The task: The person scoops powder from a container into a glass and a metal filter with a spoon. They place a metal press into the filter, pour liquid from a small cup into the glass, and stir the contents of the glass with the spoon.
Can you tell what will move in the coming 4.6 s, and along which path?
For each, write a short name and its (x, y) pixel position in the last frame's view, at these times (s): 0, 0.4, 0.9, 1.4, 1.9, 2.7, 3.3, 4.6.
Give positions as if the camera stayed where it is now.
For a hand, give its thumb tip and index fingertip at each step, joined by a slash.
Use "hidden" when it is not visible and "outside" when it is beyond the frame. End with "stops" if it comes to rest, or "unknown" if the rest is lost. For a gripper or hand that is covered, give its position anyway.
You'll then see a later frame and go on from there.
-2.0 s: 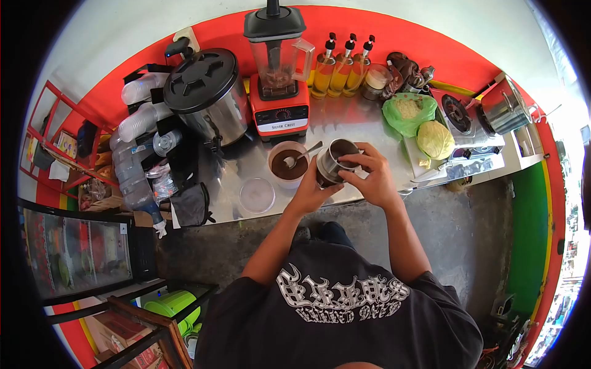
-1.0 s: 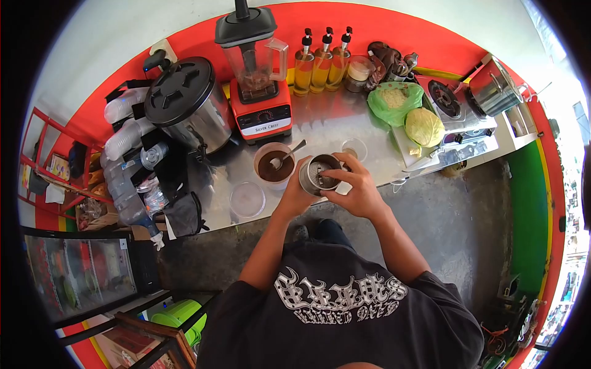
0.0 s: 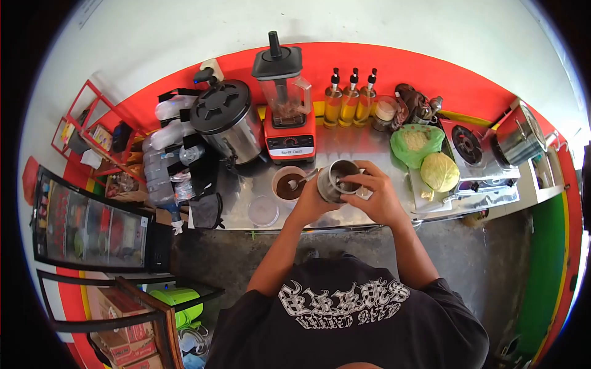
metal coffee filter with handle: (339, 181) (337, 178) (350, 184) (372, 173) (360, 168) (347, 179) (352, 175) (340, 185)
drinking glass: hidden hidden hidden (355, 190) (344, 189) (341, 191) (338, 193) hidden
round metal filter press: (342, 180) (342, 178) (355, 181) (375, 172) (365, 174) (349, 179) hidden (341, 185)
left hand: (345, 204)/(340, 169) (349, 201)/(334, 165) (357, 201)/(340, 172) (376, 195)/(361, 160) (363, 198)/(349, 162) (357, 196)/(343, 164) (356, 205)/(343, 169) (350, 200)/(339, 169)
right hand: (344, 196)/(344, 176) (349, 187)/(346, 169) (365, 190)/(360, 174) (380, 187)/(377, 168) (370, 183)/(367, 164) (356, 194)/(353, 175) (359, 185)/(358, 172) (347, 197)/(344, 179)

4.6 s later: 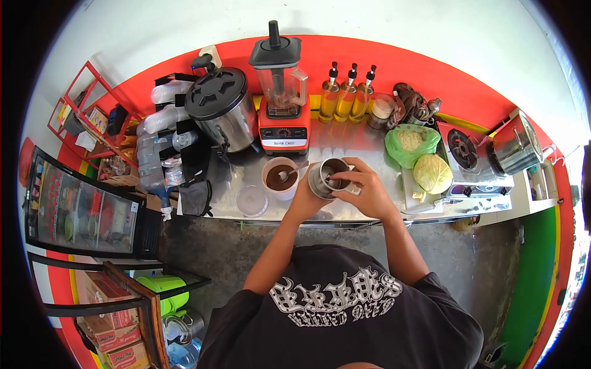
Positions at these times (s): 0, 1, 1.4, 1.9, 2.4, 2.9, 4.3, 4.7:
metal coffee filter with handle: (330, 178) (327, 175) (330, 180) (330, 184) (325, 191) (320, 191) stops
round metal filter press: (331, 178) (329, 176) (332, 181) (331, 185) (326, 192) (320, 192) stops
left hand: (339, 195)/(330, 163) (336, 193)/(327, 163) (339, 199)/(329, 169) (337, 200)/(331, 172) (331, 204)/(326, 180) (325, 207)/(319, 184) stops
right hand: (336, 191)/(334, 173) (333, 187)/(333, 172) (335, 195)/(333, 180) (335, 193)/(336, 179) (327, 202)/(328, 189) (322, 200)/(324, 188) stops

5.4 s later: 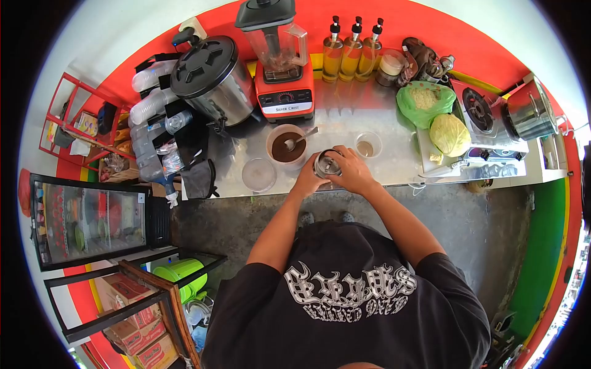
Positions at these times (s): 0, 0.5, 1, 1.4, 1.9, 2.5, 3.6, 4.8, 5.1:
metal coffee filter with handle: (327, 164) (330, 163) (329, 162) (329, 163) (327, 165) (330, 159) (340, 154) (322, 148) (296, 158)
round metal filter press: (328, 166) (331, 164) (329, 163) (330, 164) (328, 166) hidden (341, 153) (320, 150) (293, 160)
left hand: (333, 178)/(327, 151) (334, 178)/(328, 153) (333, 177)/(329, 154) (333, 177)/(330, 155) (333, 178)/(330, 155) (334, 177)/(330, 156) (348, 170)/(337, 135) (327, 159)/(312, 127) (308, 170)/(293, 136)
right hand: (331, 175)/(326, 151) (334, 174)/(332, 153) (330, 173)/(331, 159) (331, 173)/(331, 159) (330, 173)/(331, 160) (330, 166)/(334, 156) (347, 169)/(346, 149) (308, 160)/(319, 141) (289, 170)/(297, 150)

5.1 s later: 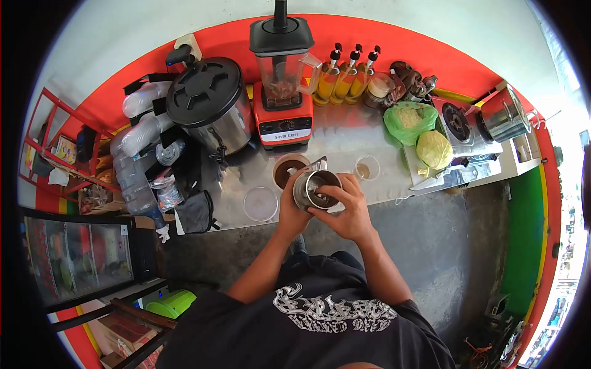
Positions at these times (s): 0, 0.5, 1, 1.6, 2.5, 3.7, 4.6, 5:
metal coffee filter with handle: (318, 190) (330, 193) (369, 178) (384, 162) (383, 174) (370, 167) (373, 175) (381, 186)
round metal filter press: (319, 194) (333, 195) (377, 179) (383, 178) (391, 178) (374, 170) (380, 180) (374, 184)
left hand: (327, 200)/(309, 167) (337, 206)/(321, 170) (376, 199)/(363, 161) (390, 193)/(376, 153) (388, 192)/(373, 152) (375, 180)/(362, 150) (380, 190)/(369, 157) (384, 206)/(378, 167)
right hand: (315, 203)/(324, 184) (332, 210)/(337, 188) (373, 199)/(374, 176) (392, 182)/(394, 160) (390, 189)/(393, 168) (366, 182)/(378, 162) (375, 191)/(385, 172) (390, 176)/(377, 158)

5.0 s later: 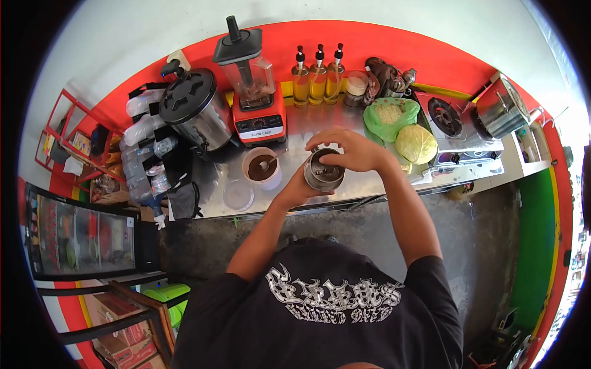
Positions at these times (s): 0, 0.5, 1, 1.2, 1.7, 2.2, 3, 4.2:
metal coffee filter with handle: (324, 170) (313, 163) (309, 170) (312, 174) (308, 179) (307, 179) stops
round metal filter press: (324, 171) (313, 164) (310, 170) (313, 174) (308, 180) (307, 179) (305, 177) (290, 170)
left hand: (334, 192)/(330, 154) (324, 185)/(314, 147) (323, 186)/(311, 153) (321, 193)/(313, 160) (317, 194)/(308, 170) (315, 192)/(307, 174) (302, 175)/(300, 168) (286, 170)/(285, 167)
right hand: (324, 156)/(310, 140) (324, 155)/(338, 159) (321, 162)/(331, 172) (322, 166)/(331, 177) (317, 177)/(321, 187) (316, 177)/(319, 187) (314, 179)/(316, 187) (319, 181)/(322, 174)

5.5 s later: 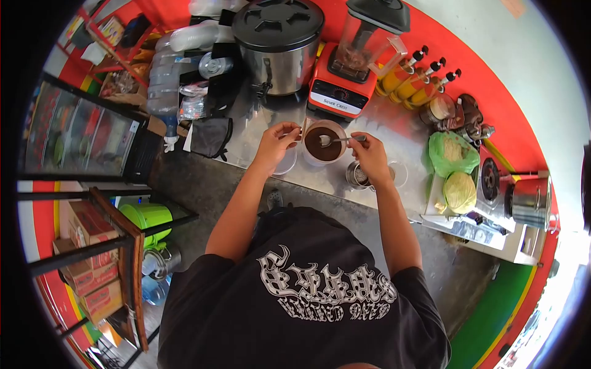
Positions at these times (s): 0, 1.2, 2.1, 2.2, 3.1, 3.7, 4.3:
round metal filter press: (303, 130) (309, 133) (347, 156) (344, 156) (312, 146) (334, 154) (372, 175)
metal spoon: (341, 140) (357, 147) (388, 179) (386, 180) (376, 157) (352, 149) (352, 149)
left hand: (298, 127)/(299, 126) (304, 130)/(306, 128) (344, 153)/(344, 150) (342, 153)/(341, 149) (307, 143)/(306, 140) (330, 153)/(328, 148) (370, 174)/(369, 170)
right hand: (351, 136)/(349, 133) (380, 146)/(370, 145) (401, 176)/(394, 175) (396, 177)/(391, 175) (397, 152)/(386, 151) (370, 150)/(369, 142) (375, 192)/(384, 175)

